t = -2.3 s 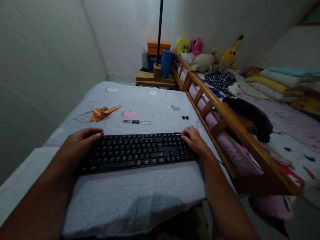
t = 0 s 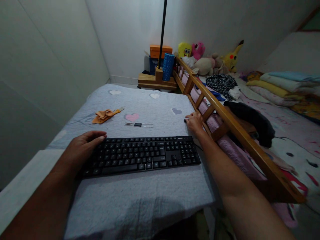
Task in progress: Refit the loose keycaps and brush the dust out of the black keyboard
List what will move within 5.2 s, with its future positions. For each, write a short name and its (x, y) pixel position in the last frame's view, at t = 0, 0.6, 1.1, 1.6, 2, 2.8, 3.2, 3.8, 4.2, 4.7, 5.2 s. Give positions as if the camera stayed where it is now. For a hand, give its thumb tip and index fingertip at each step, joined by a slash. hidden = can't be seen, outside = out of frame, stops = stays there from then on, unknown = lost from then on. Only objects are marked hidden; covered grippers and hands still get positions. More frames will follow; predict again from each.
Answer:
black keycap: (185, 121) (186, 121) (191, 137) (189, 141) (188, 141) (188, 141) (188, 141) (188, 141) (188, 142) hidden hidden
right hand: (186, 120)/(184, 120) (187, 120)/(184, 121) (191, 138)/(190, 139) (189, 142)/(188, 142) (189, 141)/(188, 142) (189, 141)/(189, 142) (188, 141)/(188, 143) (188, 141)/(188, 143) (188, 141)/(190, 143) (189, 139)/(191, 140) (190, 142)/(190, 140)

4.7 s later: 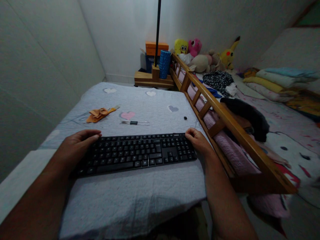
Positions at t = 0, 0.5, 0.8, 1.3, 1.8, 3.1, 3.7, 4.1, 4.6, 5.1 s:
black keycap: (185, 118) (185, 118) (185, 118) (185, 118) (187, 119) (188, 136) stops
right hand: (185, 135)/(187, 137) (186, 138)/(186, 137) (188, 128)/(188, 128) (185, 116)/(183, 117) (186, 117)/(187, 119) (187, 137)/(187, 139) stops

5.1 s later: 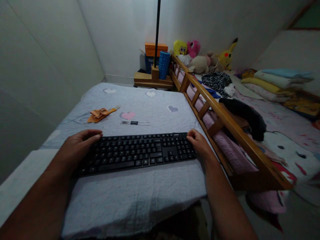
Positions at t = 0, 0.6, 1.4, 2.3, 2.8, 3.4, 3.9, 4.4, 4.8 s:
left hand: (102, 136)/(102, 134) (102, 136)/(102, 134) (101, 135)/(102, 133) (94, 128)/(97, 132) (101, 133)/(102, 133) (73, 125)/(74, 120) (87, 129)/(93, 124) (107, 119)/(104, 109) (107, 119)/(106, 116)
right hand: (187, 137)/(188, 138) (188, 137)/(188, 136) (188, 137)/(184, 133) unknown

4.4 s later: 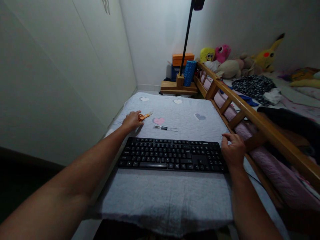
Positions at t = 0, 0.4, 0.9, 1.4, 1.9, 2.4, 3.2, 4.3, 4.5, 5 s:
orange cloth: (141, 117) (140, 117) (153, 121) (157, 119) (163, 123) (160, 122) stops
small orange brush: (146, 116) (146, 116) (160, 122) (158, 130) (158, 130) (157, 129) (175, 131) (207, 139) (202, 139) (170, 142)
left hand: (143, 123)/(141, 114) (143, 122)/(142, 120) (156, 124)/(155, 124) (158, 120)/(156, 123) (161, 122)/(164, 117) (155, 133)/(154, 133) (165, 140)/(164, 140) (162, 126)/(164, 127) (156, 126)/(159, 124) (134, 130)/(137, 128)
right hand: (224, 137)/(221, 136) (223, 137)/(221, 137) (222, 138)/(220, 137) (222, 138)/(219, 137) (222, 138)/(219, 137) (222, 138)/(219, 137) (195, 141)/(192, 135) (208, 137)/(202, 138) (202, 136)/(200, 138) (171, 138)/(170, 139)

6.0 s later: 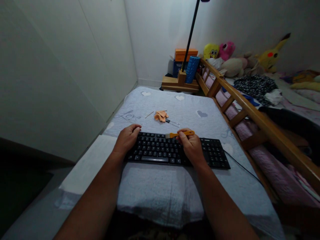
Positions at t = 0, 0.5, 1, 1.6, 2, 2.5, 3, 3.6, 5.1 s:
small orange brush: (179, 135) (194, 134) (191, 134) (199, 133) (191, 140) (188, 140) (191, 138) (194, 138) (189, 138)
left hand: (140, 128)/(142, 128) (140, 129)/(142, 129) (140, 130)/(142, 130) (139, 129)/(141, 128) (139, 129)/(140, 128) (136, 126)/(137, 125) (134, 125)/(134, 124) stops
right hand: (181, 132)/(177, 134) (195, 131)/(192, 134) (191, 131)/(187, 132) (198, 132)/(194, 133) (190, 139)/(187, 142) (187, 137)/(183, 141) (191, 135)/(188, 138) (196, 133)/(192, 138) (187, 139)/(183, 138)

